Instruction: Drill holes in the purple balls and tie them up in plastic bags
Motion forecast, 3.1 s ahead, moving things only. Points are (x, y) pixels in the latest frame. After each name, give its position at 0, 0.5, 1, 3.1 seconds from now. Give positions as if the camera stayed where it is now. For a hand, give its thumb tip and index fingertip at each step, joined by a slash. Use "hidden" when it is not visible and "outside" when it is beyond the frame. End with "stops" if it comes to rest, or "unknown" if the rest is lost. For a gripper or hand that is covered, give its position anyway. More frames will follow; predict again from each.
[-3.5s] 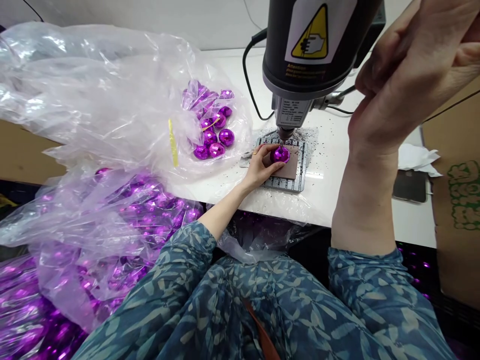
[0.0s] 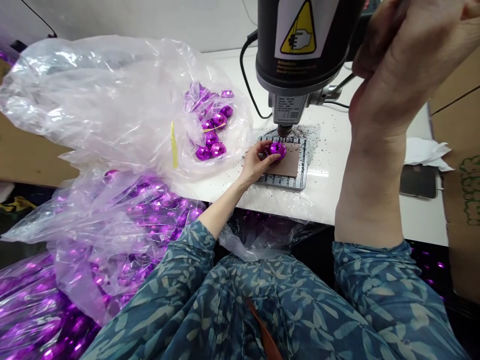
drill press feed lever: hidden (338, 97) (336, 103) (343, 88)
shiny purple ball: (217, 150) (217, 150) (217, 150) (276, 154)

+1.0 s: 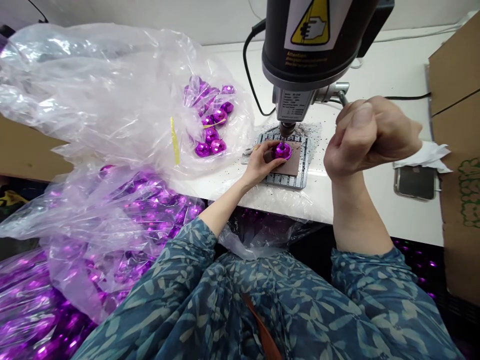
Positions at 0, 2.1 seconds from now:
drill press feed lever: (343, 100) (354, 84)
shiny purple ball: (217, 147) (278, 152)

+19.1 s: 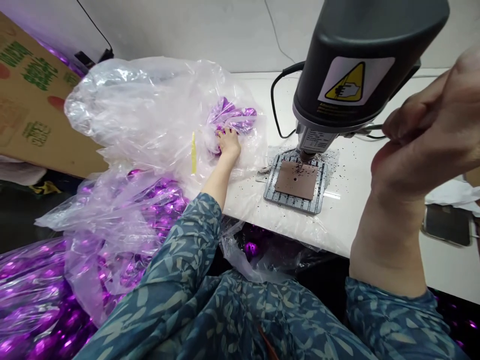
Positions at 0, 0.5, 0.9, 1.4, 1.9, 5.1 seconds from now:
drill press feed lever: (374, 127) (373, 130) (375, 133) (379, 136) (382, 138) hidden
shiny purple ball: hidden (250, 149) (282, 174) (290, 176) (293, 175) (282, 230)
left hand: (236, 143)/(235, 133) (254, 153)/(253, 137) (285, 179)/(287, 164) (292, 184)/(287, 165) (294, 183)/(289, 165) (274, 185)/(273, 177)
right hand: (479, 44)/(431, 132) outside/(426, 133) (476, 61)/(424, 136) (479, 63)/(431, 131) outside/(440, 126) unknown

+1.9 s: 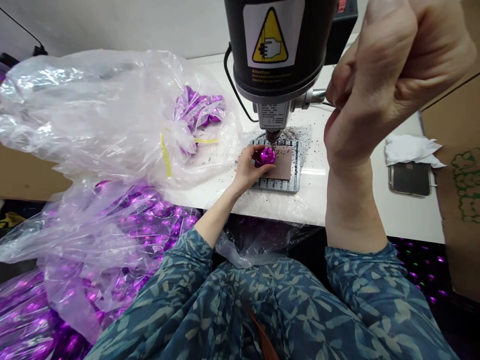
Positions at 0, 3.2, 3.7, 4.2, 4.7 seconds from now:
drill press feed lever: (323, 96) hidden (326, 84) (325, 86) (323, 89)
shiny purple ball: (268, 156) (262, 212) stops
shiny purple ball: hidden hidden hidden (244, 145) (264, 150)
left hand: (273, 165)/(265, 148) (250, 170)/(249, 162) unknown

